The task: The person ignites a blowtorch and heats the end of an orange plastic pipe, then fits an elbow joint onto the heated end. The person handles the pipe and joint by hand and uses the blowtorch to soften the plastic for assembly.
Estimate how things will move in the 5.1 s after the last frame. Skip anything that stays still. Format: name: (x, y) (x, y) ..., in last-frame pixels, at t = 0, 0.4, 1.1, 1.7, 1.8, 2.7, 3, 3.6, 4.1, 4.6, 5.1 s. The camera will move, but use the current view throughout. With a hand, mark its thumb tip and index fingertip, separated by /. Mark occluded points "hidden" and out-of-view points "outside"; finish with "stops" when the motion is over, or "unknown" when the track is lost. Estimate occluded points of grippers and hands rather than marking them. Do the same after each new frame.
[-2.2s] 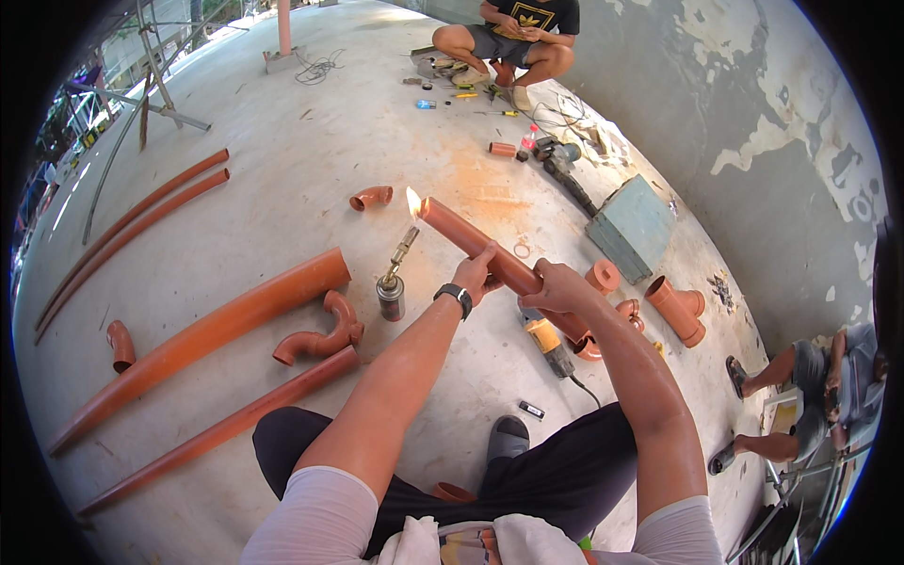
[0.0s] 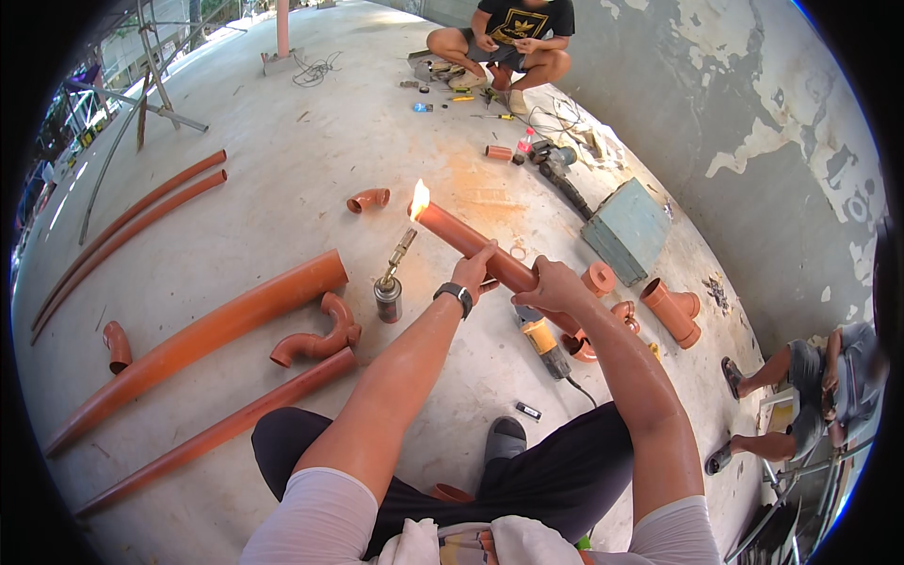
right hand: (515, 302)/(538, 279) (513, 298)/(534, 276) (512, 294)/(531, 274) (512, 298)/(533, 276) (511, 297)/(530, 277) (510, 295)/(531, 276) (513, 297)/(533, 273) (509, 295)/(532, 274) (515, 298)/(536, 274) (533, 314)/(549, 288) (533, 301)/(546, 283)

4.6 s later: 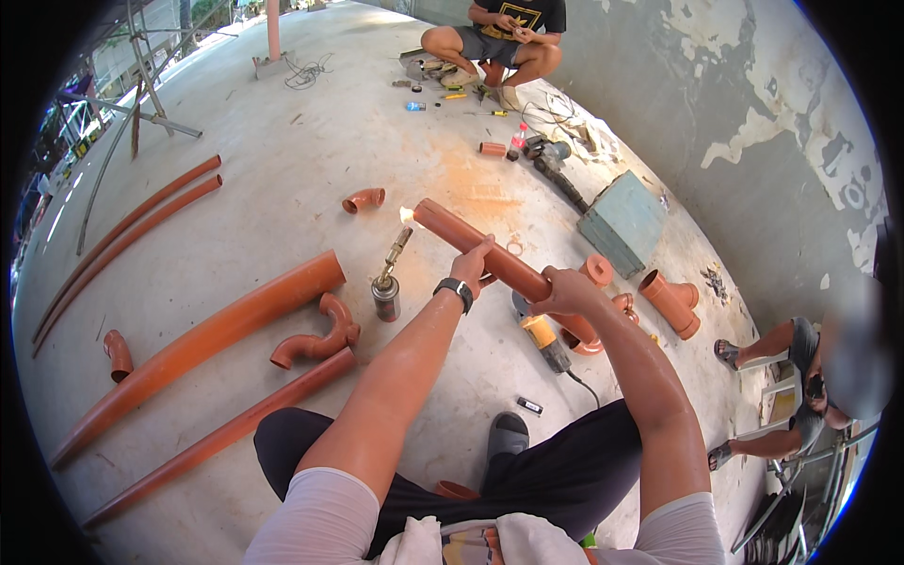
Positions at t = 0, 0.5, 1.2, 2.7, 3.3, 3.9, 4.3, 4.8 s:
left hand: (490, 236)/(490, 245) (488, 238)/(490, 247) (488, 235)/(487, 247) (466, 230)/(471, 241) (482, 249)/(485, 247) (389, 213)/(390, 214) (359, 273)/(354, 282) (367, 280)/(357, 292)
right hand: (533, 314)/(548, 288) (533, 301)/(545, 283) (518, 302)/(533, 273) (515, 304)/(524, 278) (512, 305)/(525, 282) (521, 288)/(535, 263) (510, 287)/(528, 259) (517, 286)/(532, 255)

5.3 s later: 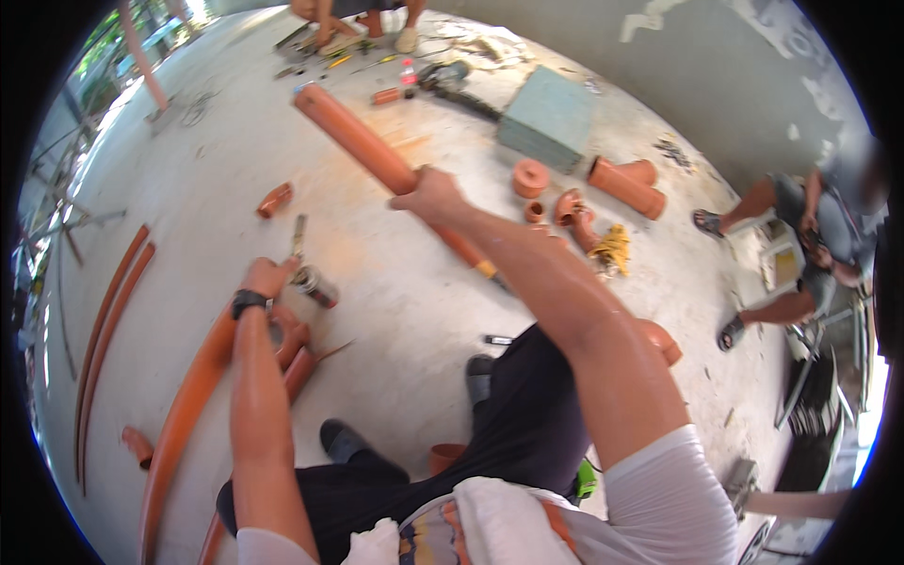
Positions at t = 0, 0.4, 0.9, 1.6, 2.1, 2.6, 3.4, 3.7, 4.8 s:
short orange plastic pipe: (395, 172) (321, 200) (371, 250) (372, 252) (380, 248) stops
orange double-bend elbow fitting: (523, 247) (523, 247) (523, 247) (530, 252) (537, 254) (533, 260) (534, 250) (534, 234) (396, 151)
left hand: (292, 258)/(274, 271) (317, 189)/(309, 184) (385, 271)/(375, 254) (395, 281)/(383, 257) (374, 357)/(354, 326) (359, 365)/(341, 335) (363, 373)/(349, 347) (377, 378)/(361, 358) (337, 206)/(326, 125)
right hand: (387, 210)/(412, 186) (355, 252)/(364, 219) (598, 268)/(609, 255) (543, 269)/(539, 257) (539, 269)/(543, 256) (523, 270)/(522, 255) (549, 236)/(529, 236) (542, 223)/(533, 221) (437, 42)/(359, 88)

